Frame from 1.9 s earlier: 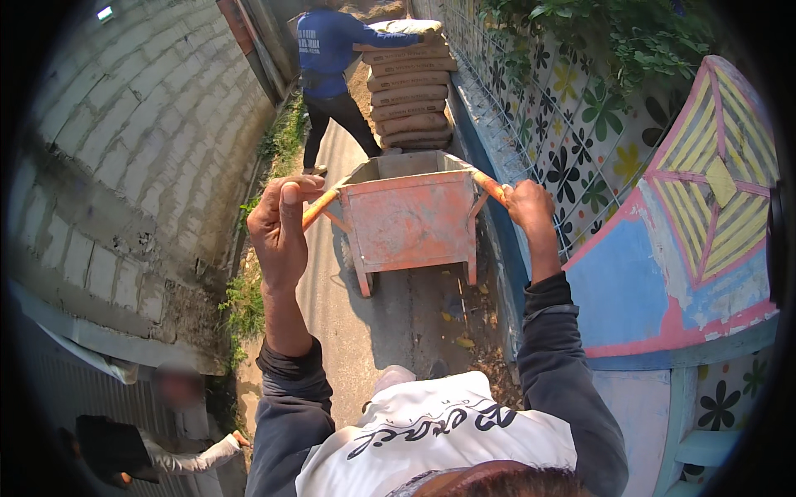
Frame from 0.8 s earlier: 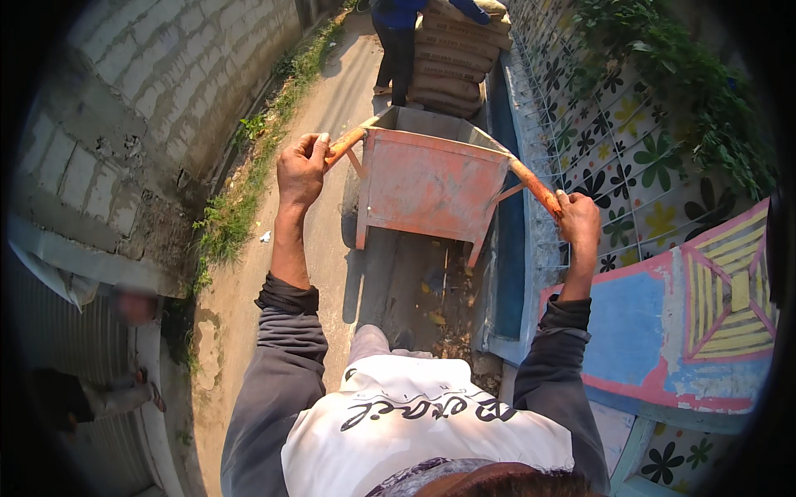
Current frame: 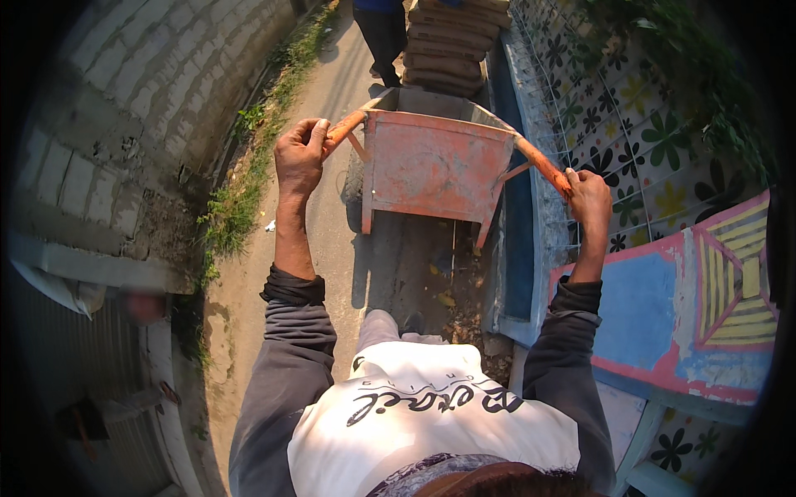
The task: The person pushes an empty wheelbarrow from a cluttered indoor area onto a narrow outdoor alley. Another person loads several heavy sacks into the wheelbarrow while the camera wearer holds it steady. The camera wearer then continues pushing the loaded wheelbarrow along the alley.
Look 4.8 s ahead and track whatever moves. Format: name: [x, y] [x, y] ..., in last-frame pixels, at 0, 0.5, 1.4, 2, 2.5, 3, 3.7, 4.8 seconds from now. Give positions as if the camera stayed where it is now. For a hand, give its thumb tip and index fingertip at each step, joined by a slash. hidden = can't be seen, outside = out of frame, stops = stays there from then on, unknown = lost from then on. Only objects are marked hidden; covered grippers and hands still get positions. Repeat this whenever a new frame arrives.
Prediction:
orange metal wheelbarrow: [438, 157] [442, 162] [478, 234] [478, 234] [478, 234] [436, 167] [439, 144] [423, 121]
left hand: [324, 121]/[329, 125] [335, 127]/[334, 127] outside outside outside [323, 121]/[325, 126] [310, 110]/[323, 125] [311, 120]/[325, 137]
right hand: [571, 169]/[574, 182] [569, 167]/[571, 157] [630, 448]/[633, 436] [638, 467]/[664, 437] outside [570, 168]/[579, 173] [574, 177]/[581, 186] [585, 182]/[591, 188]

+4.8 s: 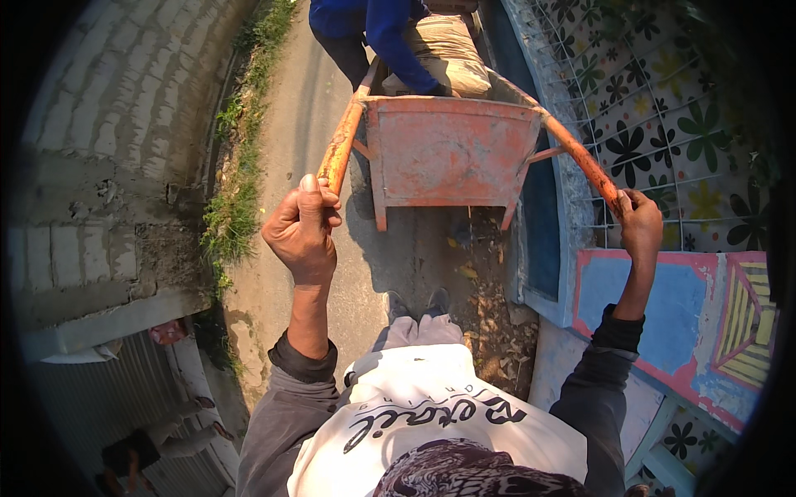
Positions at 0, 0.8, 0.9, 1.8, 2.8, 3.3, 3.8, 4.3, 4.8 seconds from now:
orange metal wheelbarrow: [448, 139] [450, 145] [451, 146] [455, 135] [444, 174] [448, 194] [452, 202] [460, 178] [468, 181]
left hand: [308, 180]/[331, 194] [309, 181]/[333, 197] [313, 187]/[335, 200] [313, 159]/[332, 175] [338, 147]/[349, 160] [330, 143]/[338, 148] [330, 140]/[339, 146] [351, 145]/[356, 164] [328, 220]/[346, 233]
right hand: [622, 192]/[626, 193] [624, 189]/[625, 191] [626, 191]/[626, 192] [626, 178]/[627, 181] [607, 188]/[618, 192] [613, 192]/[623, 195] [609, 194]/[622, 201] [614, 196]/[621, 195] [603, 221]/[614, 225]

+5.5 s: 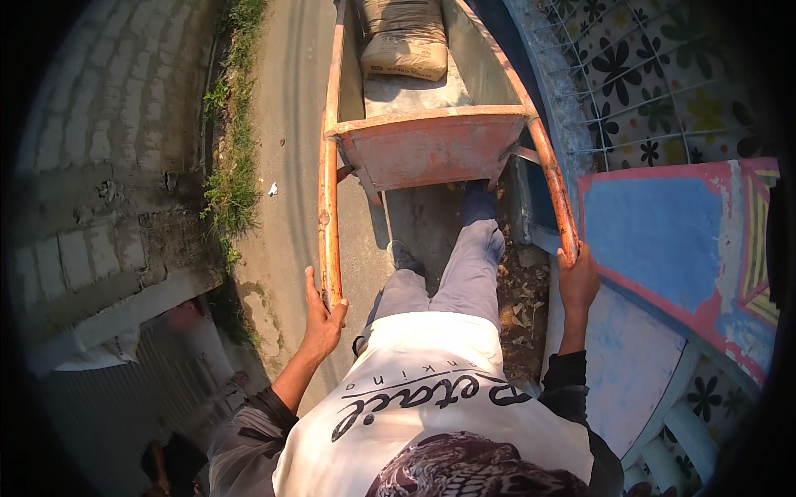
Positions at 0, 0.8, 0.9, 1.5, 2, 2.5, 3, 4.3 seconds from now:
left hand: [343, 297]/[324, 266] [363, 307]/[355, 310] [365, 304]/[358, 308] [360, 301]/[349, 301] [361, 298]/[350, 297] [360, 294]/[349, 293] stops
right hand: [562, 251]/[580, 245] [526, 282]/[540, 277] [526, 283]/[540, 277] [521, 283]/[535, 278] stops

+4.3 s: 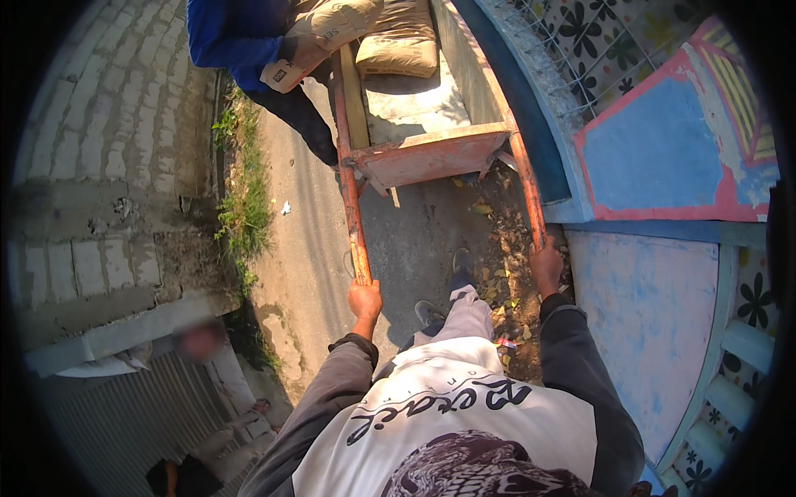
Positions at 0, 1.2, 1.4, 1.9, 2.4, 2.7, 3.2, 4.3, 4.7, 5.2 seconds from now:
orange metal wheelbarrow: [420, 102] [420, 100] [416, 100] [406, 93] [408, 84] stops

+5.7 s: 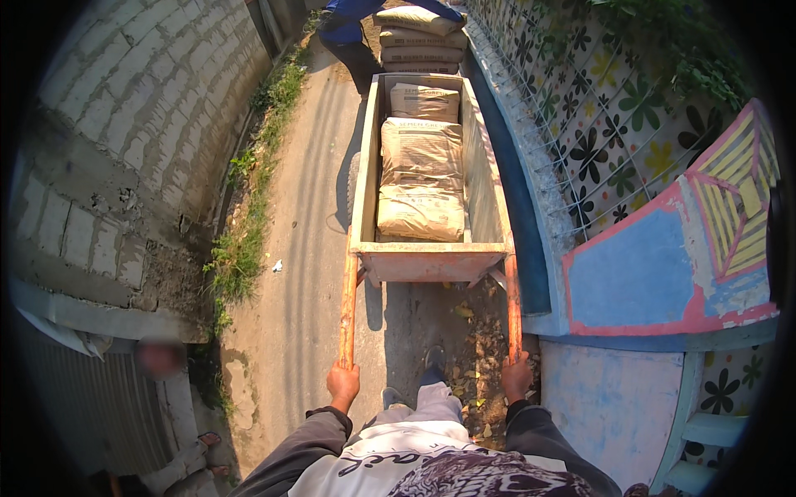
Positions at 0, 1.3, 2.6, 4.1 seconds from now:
orange metal wheelbarrow: [427, 186] [401, 200] [426, 195] [427, 204]
right hand: [508, 360]/[521, 358] [520, 345]/[530, 337] [506, 359]/[520, 356] [506, 361]/[519, 358]

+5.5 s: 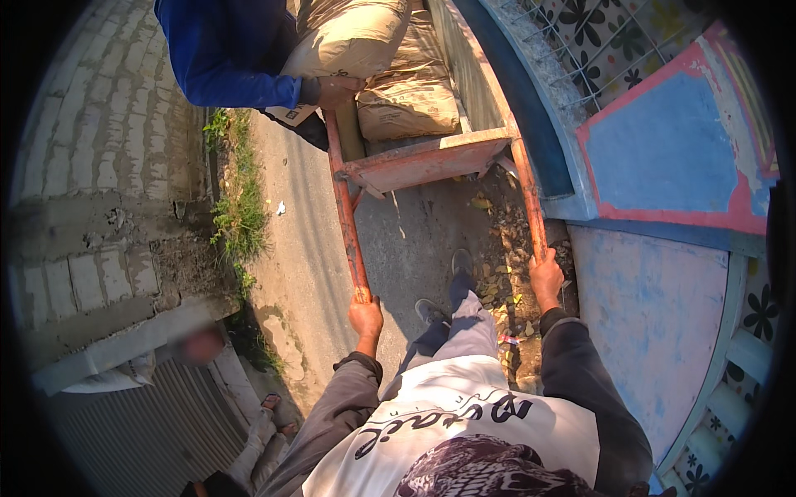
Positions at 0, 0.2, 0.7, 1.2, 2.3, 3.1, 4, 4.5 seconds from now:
orange metal wheelbarrow: [417, 102] [417, 103] [415, 96] [415, 100] [402, 82] [404, 82] [412, 83] [413, 79]

